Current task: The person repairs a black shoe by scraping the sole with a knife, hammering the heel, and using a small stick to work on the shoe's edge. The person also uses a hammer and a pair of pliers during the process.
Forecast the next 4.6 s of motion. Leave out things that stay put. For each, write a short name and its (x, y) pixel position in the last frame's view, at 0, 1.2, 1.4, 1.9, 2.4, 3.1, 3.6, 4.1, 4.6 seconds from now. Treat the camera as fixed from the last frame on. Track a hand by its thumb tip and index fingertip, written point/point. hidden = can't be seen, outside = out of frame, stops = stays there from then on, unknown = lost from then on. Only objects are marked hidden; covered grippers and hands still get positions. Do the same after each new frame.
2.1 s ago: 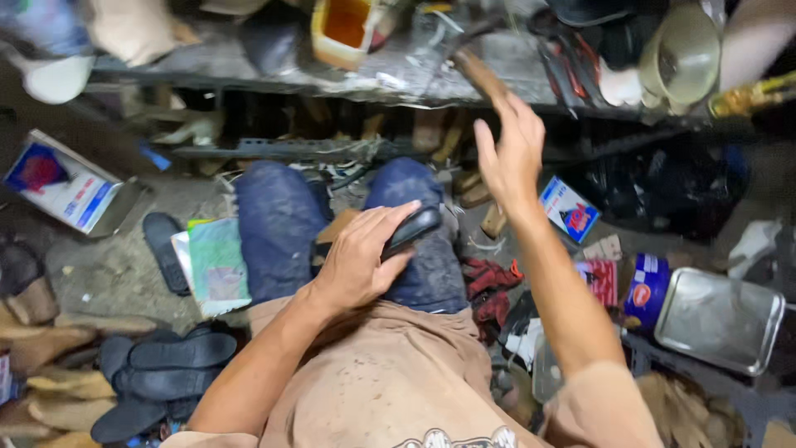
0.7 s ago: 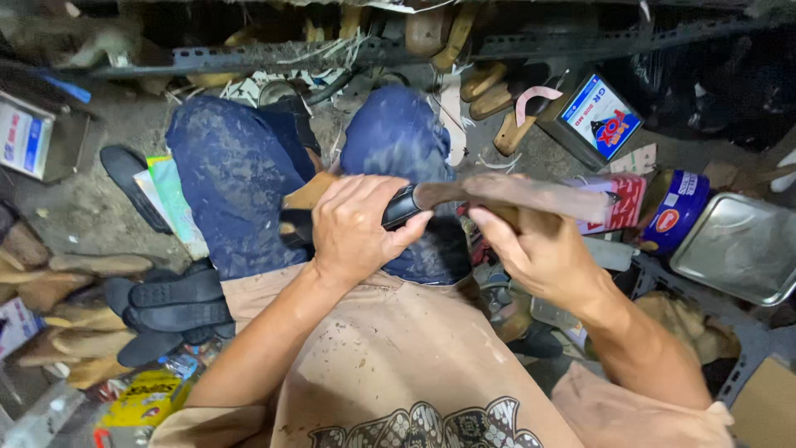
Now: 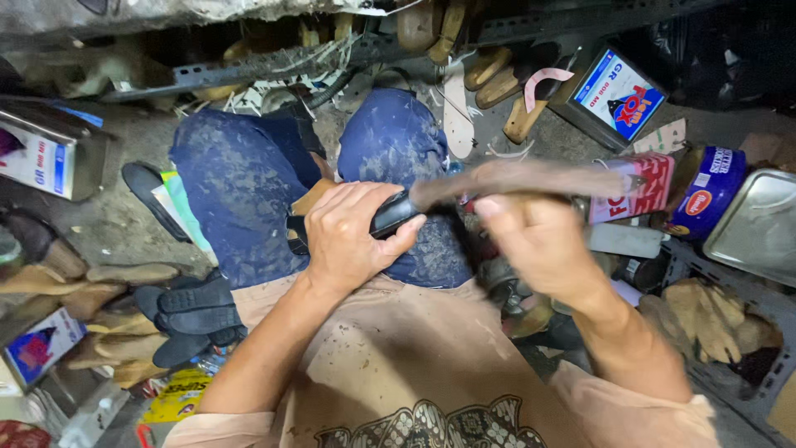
black shoe on wooden last: (354, 215) (344, 281) (336, 284) (327, 284) (310, 287) (295, 296) (296, 299) (287, 296) (274, 299)
wooden-handled cobbler's hammer: (522, 187) (488, 329) (479, 333) (464, 310) (456, 285) (447, 336) (397, 331) (402, 301) (381, 301)
left hand: (421, 223)/(400, 199) (391, 308)/(382, 267) (376, 319)/(368, 268) (360, 311)/(351, 264) (338, 313)/(333, 262) (317, 329)/(310, 286) (317, 338)/(316, 286) (297, 323)/(299, 289) (284, 324)/(280, 296)
right hand: (485, 209)/(506, 242) (478, 333)/(471, 322) (470, 333)/(463, 308) (451, 312)/(445, 288) (456, 304)/(461, 257) (415, 358)/(435, 342) (389, 342)/(388, 318) (384, 316)/(379, 297) (369, 320)/(373, 303)

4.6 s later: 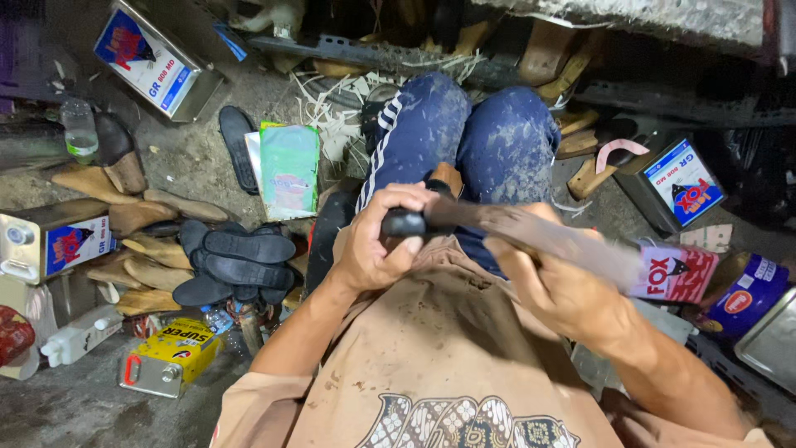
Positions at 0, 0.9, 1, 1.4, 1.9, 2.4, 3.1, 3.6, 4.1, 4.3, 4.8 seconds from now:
black shoe on wooden last: (417, 212) (460, 214) (461, 218) (460, 253) (458, 256) (441, 254) (420, 243) (359, 203) (359, 189) (381, 192) (430, 222)
wooden-handled cobbler's hammer: (529, 234) (635, 217) (672, 225) (618, 266) (623, 290) (576, 274) (543, 261) outside outside stops
left hand: (417, 237)/(423, 210) (486, 233)/(484, 193) (485, 237)/(485, 199) (480, 286)/(483, 246) (478, 292)/(481, 251) (449, 289)/(453, 248) (414, 277)/(413, 237) (248, 220)/(261, 180) (225, 211)/(238, 168) (237, 206)/(255, 163) (331, 232)/(345, 199)
right hand: (503, 253)/(503, 243) (603, 231)/(583, 278) (630, 238)/(606, 265) (576, 290)/(557, 257) (582, 303)/(554, 280) (547, 310)/(524, 286) (526, 265)/(529, 296) outside (488, 265)/(510, 134) (451, 250)/(502, 156) (467, 279)/(510, 198)

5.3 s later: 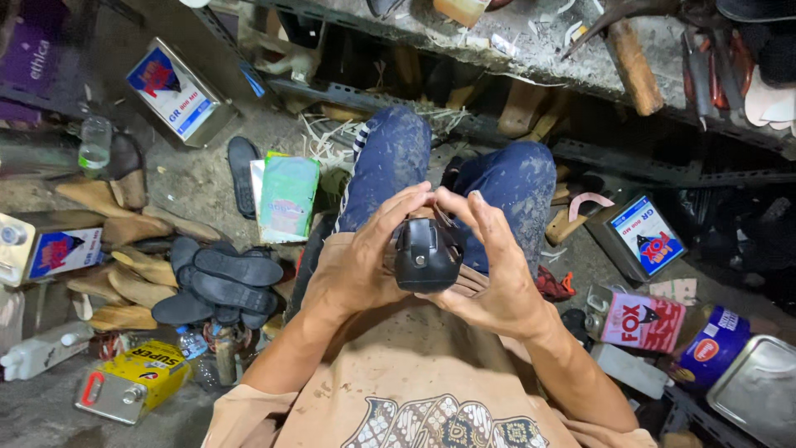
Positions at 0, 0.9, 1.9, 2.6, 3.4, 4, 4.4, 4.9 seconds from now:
black shoe on wooden last: (424, 246) (348, 215) (363, 255) (357, 194) (362, 214) (381, 223) (366, 176) (363, 181)
left hand: (440, 292)/(422, 203) (278, 179)/(326, 168) (323, 186)/(405, 169) (304, 147)/(373, 122) (307, 157)/(389, 132) (343, 193)/(386, 173) (328, 165)/(397, 149) (331, 163)/(384, 153)
right hand: (421, 287)/(471, 194) (483, 236)/(496, 188) (482, 223)/(482, 207) stops

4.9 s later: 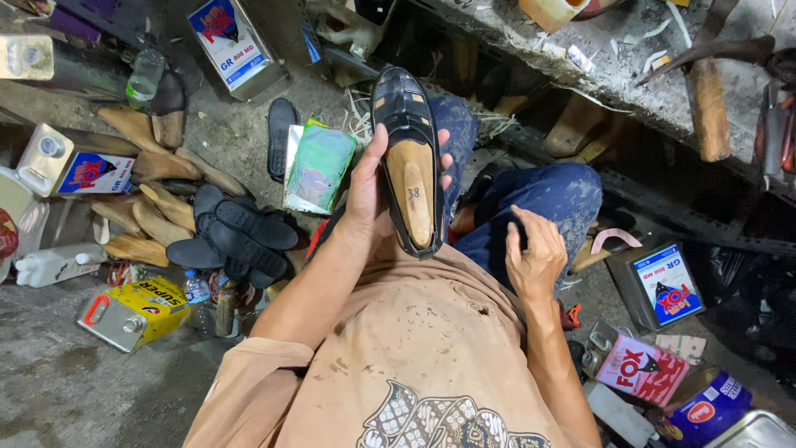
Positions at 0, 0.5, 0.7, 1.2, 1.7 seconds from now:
black shoe on wooden last: (408, 162) (504, 190) (513, 189) (517, 185) (520, 186)
left hand: (381, 137)/(435, 138) (498, 265)/(516, 248) (539, 241)/(563, 175) (554, 218)/(569, 183) (557, 200)/(573, 179)
right hand: (512, 230)/(511, 217) (535, 241)/(567, 201) (543, 232)/(570, 192) (558, 237)/(574, 202) (560, 241)/(575, 208)

